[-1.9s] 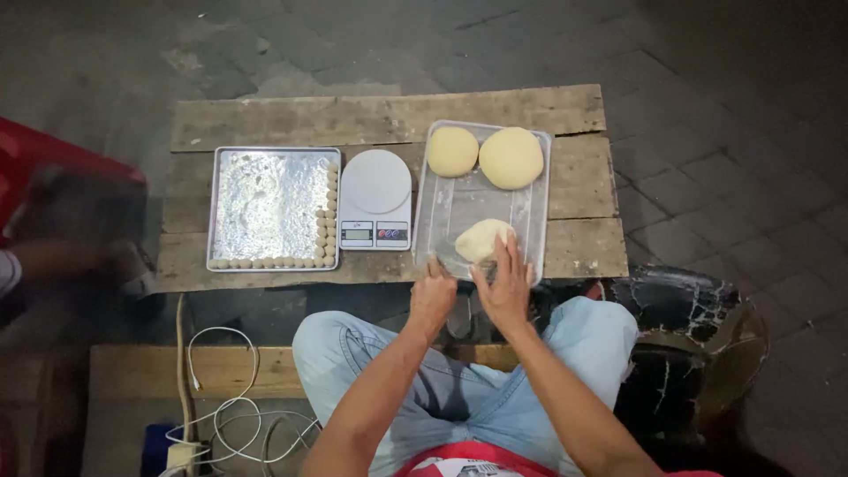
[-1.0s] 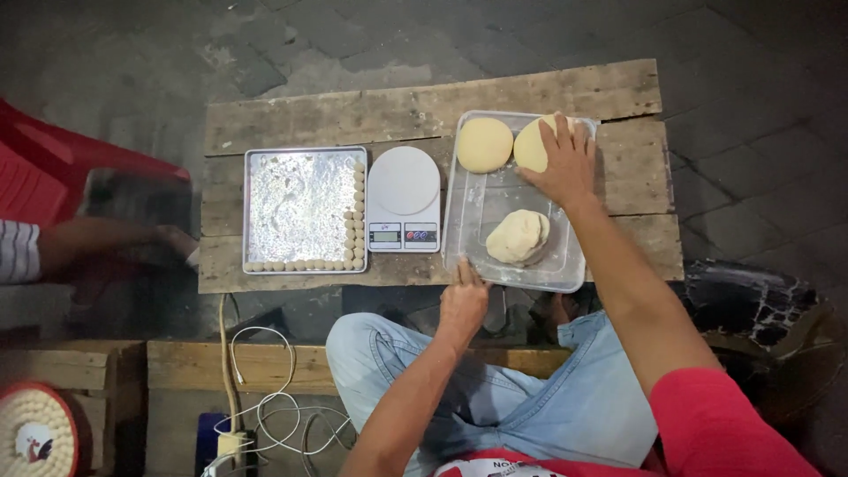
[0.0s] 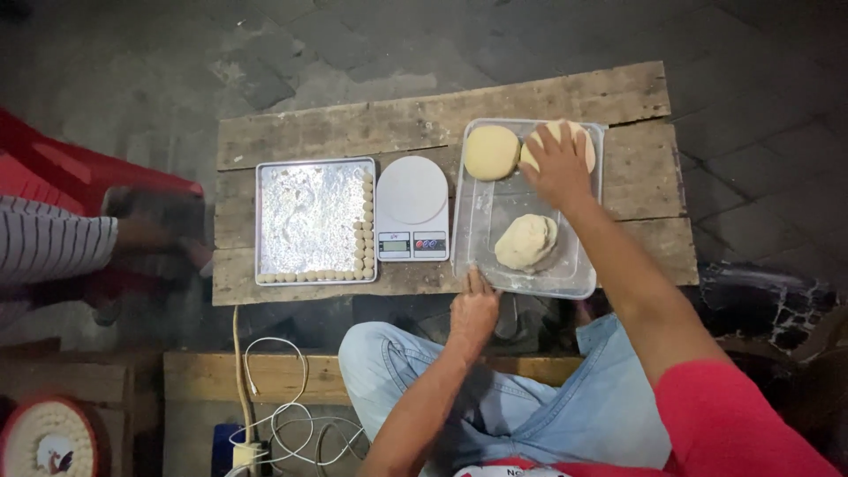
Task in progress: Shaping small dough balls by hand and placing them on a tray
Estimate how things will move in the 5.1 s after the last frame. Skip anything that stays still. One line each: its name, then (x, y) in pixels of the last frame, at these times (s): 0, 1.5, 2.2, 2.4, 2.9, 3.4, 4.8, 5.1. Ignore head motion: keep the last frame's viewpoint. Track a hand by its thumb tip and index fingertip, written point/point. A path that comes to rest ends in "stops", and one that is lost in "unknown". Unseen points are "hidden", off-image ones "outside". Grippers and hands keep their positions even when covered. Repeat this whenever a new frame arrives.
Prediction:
pale kneaded dough lump: (526, 242) (529, 235) (528, 227) (534, 244) (513, 274) (490, 253) (505, 260) (505, 260)
left hand: (500, 291)/(480, 273) (484, 291)/(478, 281) (492, 294)/(476, 280) (490, 292)/(474, 278) (492, 292)/(476, 281) (490, 291)/(475, 281) (426, 278)/(442, 280) (423, 274)/(438, 277)
right hand: (521, 165)/(528, 140) (517, 216)/(530, 213) (509, 225)/(525, 202) (525, 240)/(553, 225) (499, 296)/(490, 270) (489, 265)/(479, 235) (530, 283)/(539, 269) (529, 283)/(538, 271)

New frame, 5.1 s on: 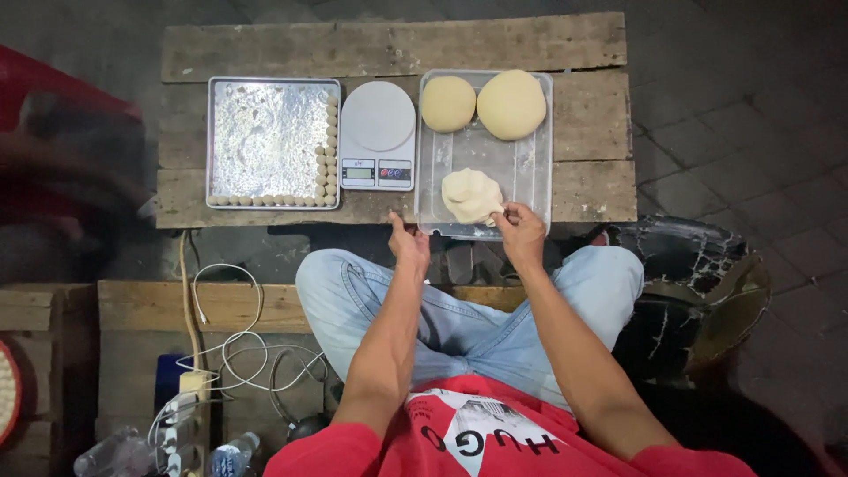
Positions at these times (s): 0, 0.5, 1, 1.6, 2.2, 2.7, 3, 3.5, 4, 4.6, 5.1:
pale kneaded dough lump: (472, 196) (472, 196) (472, 196) (472, 196) (468, 178) (469, 179) (468, 179) (480, 181) stops
small dough ball: hidden hidden hidden hidden hidden (500, 213) (497, 209) (495, 210) (472, 216) (476, 220) (419, 166)
left hand: (390, 208)/(404, 213) (390, 207)/(408, 213) (390, 207)/(405, 218) (446, 232)/(451, 240) (485, 200)/(499, 176) (484, 203)/(500, 179) (477, 201)/(498, 176) (492, 217)/(494, 199) (474, 215)/(475, 206) (475, 224)/(478, 221) (423, 168)/(411, 157)
right hand: (494, 217)/(503, 206) (496, 211)/(505, 200) (496, 216)/(504, 206) (497, 203)/(503, 193) (500, 200)/(504, 191) (499, 213)/(505, 205) (507, 212)/(507, 203) (500, 214)/(498, 207) (479, 227)/(483, 218) (481, 226)/(485, 221) (515, 194)/(513, 188)

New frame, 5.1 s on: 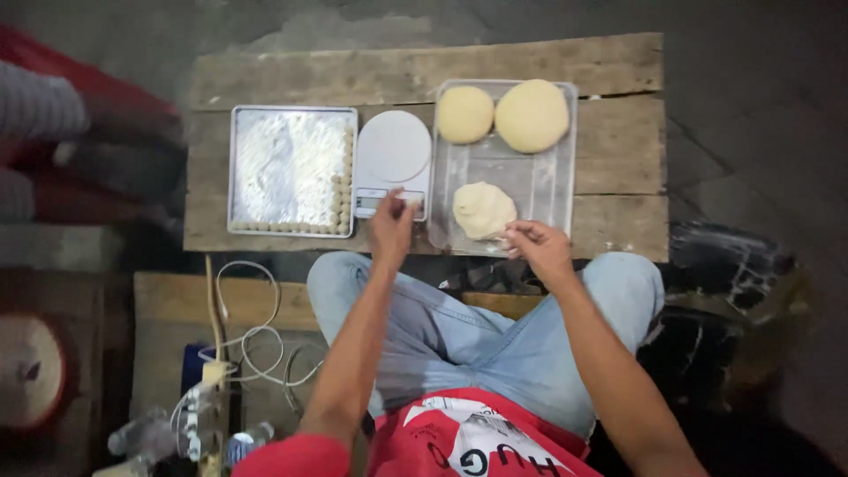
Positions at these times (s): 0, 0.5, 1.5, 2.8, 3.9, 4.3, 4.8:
small dough ball: (411, 204) (380, 167) (377, 158) (468, 280) (469, 278) (471, 282) (480, 292)
left hand: (414, 207)/(404, 194) (365, 163)/(359, 152) (386, 155)/(375, 154) (466, 287)/(463, 276) (470, 288)/(465, 277) (467, 288)/(464, 279) (470, 293)/(470, 288)
right hand: (511, 232)/(510, 224) (506, 234)/(505, 229) (496, 252)/(498, 257) (467, 291)/(473, 267) (477, 283)/(477, 275) (471, 287)/(474, 275) (483, 294)/(485, 285)

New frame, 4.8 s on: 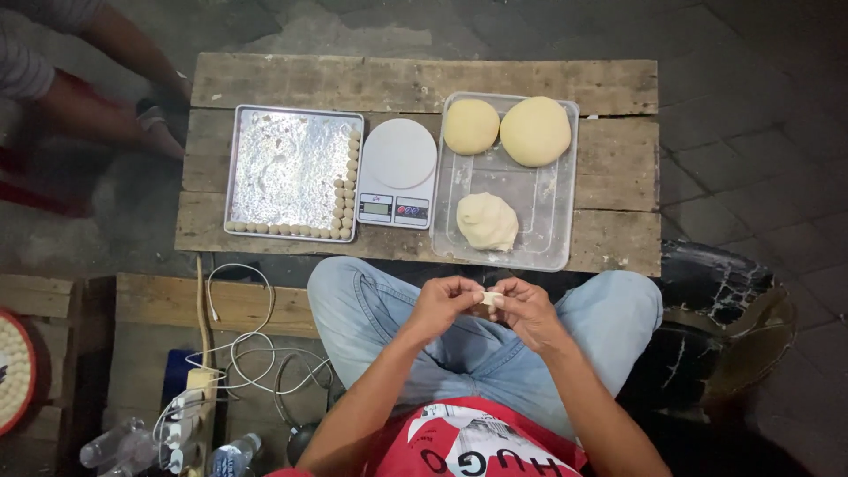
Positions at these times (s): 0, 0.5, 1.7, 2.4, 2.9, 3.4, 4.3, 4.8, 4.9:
small dough ball: (490, 298) (495, 280) (494, 277) (493, 278) (492, 279) hidden hidden hidden hidden
left hand: (481, 298)/(480, 294) (486, 226)/(482, 219) (489, 271)/(492, 272) (486, 272)/(491, 277) (495, 276)/(496, 271) (480, 267)/(517, 274) (448, 261)/(498, 230) (476, 281)/(503, 262) (505, 304)/(509, 290)
right hand: (493, 300)/(495, 291) (498, 286)/(500, 276) (494, 284)/(499, 269) (500, 283)/(503, 275) (488, 293)/(490, 278) (492, 297)/(497, 244) (451, 367)/(448, 284) (450, 351)/(451, 287) (475, 325)/(486, 253)

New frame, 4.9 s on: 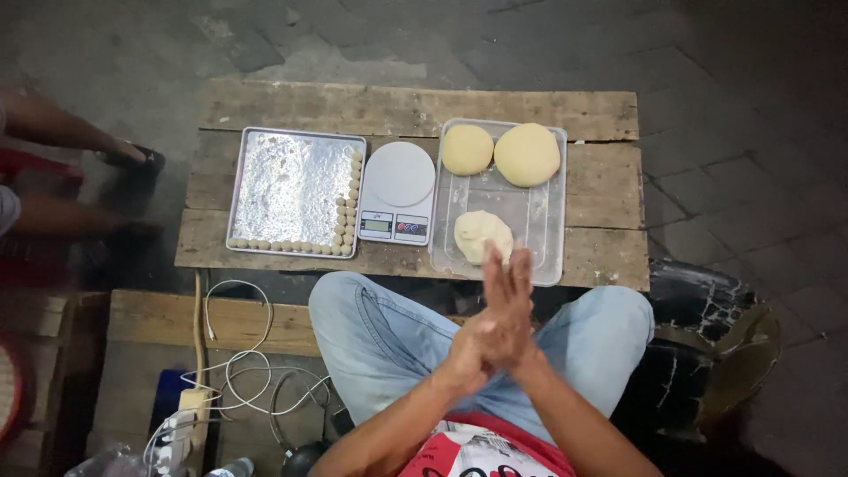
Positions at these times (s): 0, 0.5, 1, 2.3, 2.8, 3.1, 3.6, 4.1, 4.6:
left hand: (504, 313)/(507, 301) (485, 315)/(491, 310) (373, 238)/(379, 231) (329, 195)/(332, 181) (327, 196)/(325, 184) (354, 221)/(352, 204) (520, 374)/(534, 337) (526, 362)/(550, 343) (517, 342)/(532, 326)
right hand: (476, 329)/(485, 260) (476, 301)/(495, 246) (506, 349)/(495, 353) (517, 381)/(486, 373) (512, 377)/(491, 367) (495, 383)/(488, 378) (572, 303)/(574, 284) (526, 243)/(531, 231) (505, 257)/(524, 232)

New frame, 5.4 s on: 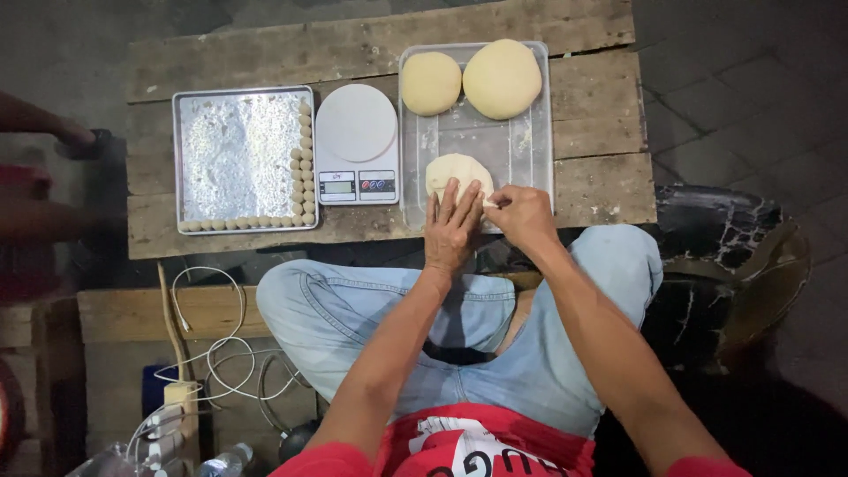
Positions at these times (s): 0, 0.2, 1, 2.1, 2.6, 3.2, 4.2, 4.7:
small dough piece: (489, 204) (485, 210) (470, 197) (372, 134) (374, 136) (374, 136) (461, 223) (469, 218)
left hand: (494, 223)/(484, 192) (483, 214)/(484, 192) (477, 208)/(470, 195) (397, 170)/(384, 149) (478, 208)/(479, 197) (469, 185)/(465, 181) (461, 233)/(458, 221) (470, 228)/(468, 213)
right hand: (488, 211)/(493, 202) (491, 219)/(493, 206) (489, 198)/(479, 188) (481, 209)/(487, 196) (488, 205)/(492, 196) (506, 184)/(496, 173) (468, 232)/(468, 220) (472, 227)/(469, 213)

